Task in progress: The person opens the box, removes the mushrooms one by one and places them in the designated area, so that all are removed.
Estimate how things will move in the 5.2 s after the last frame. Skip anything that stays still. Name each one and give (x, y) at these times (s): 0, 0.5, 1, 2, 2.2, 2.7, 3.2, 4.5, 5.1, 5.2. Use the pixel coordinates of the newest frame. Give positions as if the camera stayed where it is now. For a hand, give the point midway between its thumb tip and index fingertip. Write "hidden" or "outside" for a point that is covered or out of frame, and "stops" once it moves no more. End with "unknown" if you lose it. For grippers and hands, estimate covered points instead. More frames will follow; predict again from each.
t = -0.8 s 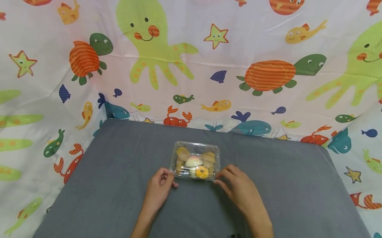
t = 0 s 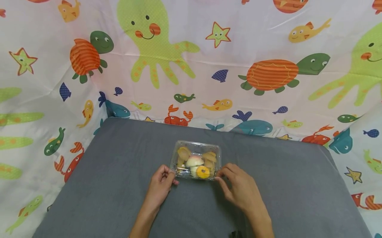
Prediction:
right hand: (217, 177) (218, 175) (224, 164) (226, 141) (226, 138) (226, 134) (224, 134) (222, 137) (222, 141) (221, 142)

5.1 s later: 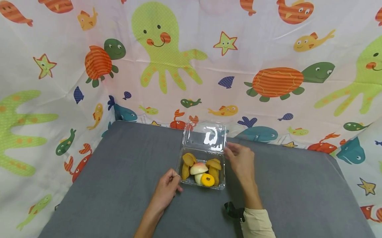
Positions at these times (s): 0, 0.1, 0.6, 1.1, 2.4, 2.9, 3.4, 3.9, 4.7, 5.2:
right hand: (227, 146) (226, 146) (225, 148) (226, 151) (225, 154) (219, 162) (218, 166) (217, 166) (217, 165) (219, 162)

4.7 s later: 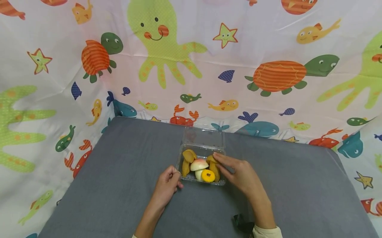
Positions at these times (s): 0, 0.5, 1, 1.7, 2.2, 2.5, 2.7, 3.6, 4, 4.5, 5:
tan toy mushroom with thick stem: (214, 166) (215, 165) (219, 163) (228, 156) (234, 155) (236, 155) (238, 154) (234, 152) stops
right hand: (217, 161) (219, 158) (223, 155) (233, 147) (239, 146) (242, 146) (243, 145) (240, 143) stops

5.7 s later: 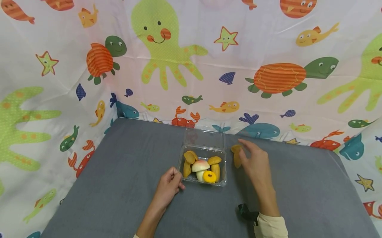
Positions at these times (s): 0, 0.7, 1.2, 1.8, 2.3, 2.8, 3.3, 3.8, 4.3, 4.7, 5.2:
right hand: (241, 143) (252, 138) (245, 146) (238, 155) (233, 158) (220, 168) (213, 177) (214, 179) (215, 177) (213, 177) (212, 174)

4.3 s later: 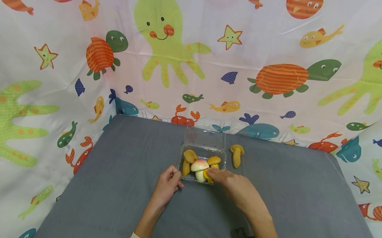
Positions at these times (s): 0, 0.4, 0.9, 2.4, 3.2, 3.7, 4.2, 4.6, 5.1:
small bright yellow toy mushroom: (208, 176) (208, 175) (209, 175) (219, 170) (232, 162) (241, 159) (248, 157) (253, 158) (255, 160)
right hand: (215, 176) (212, 176) (211, 174) (223, 165) (237, 157) (247, 154) (253, 152) (258, 153) (260, 153)

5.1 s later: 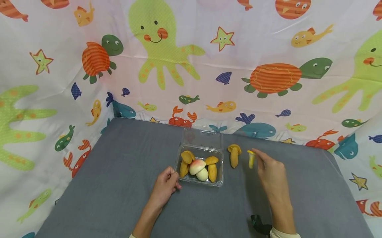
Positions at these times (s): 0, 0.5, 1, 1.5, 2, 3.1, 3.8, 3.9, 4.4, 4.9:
right hand: (256, 152) (255, 151) (252, 151) (250, 152) (251, 152) (249, 152) (250, 150) (250, 149) (251, 148) (248, 146)

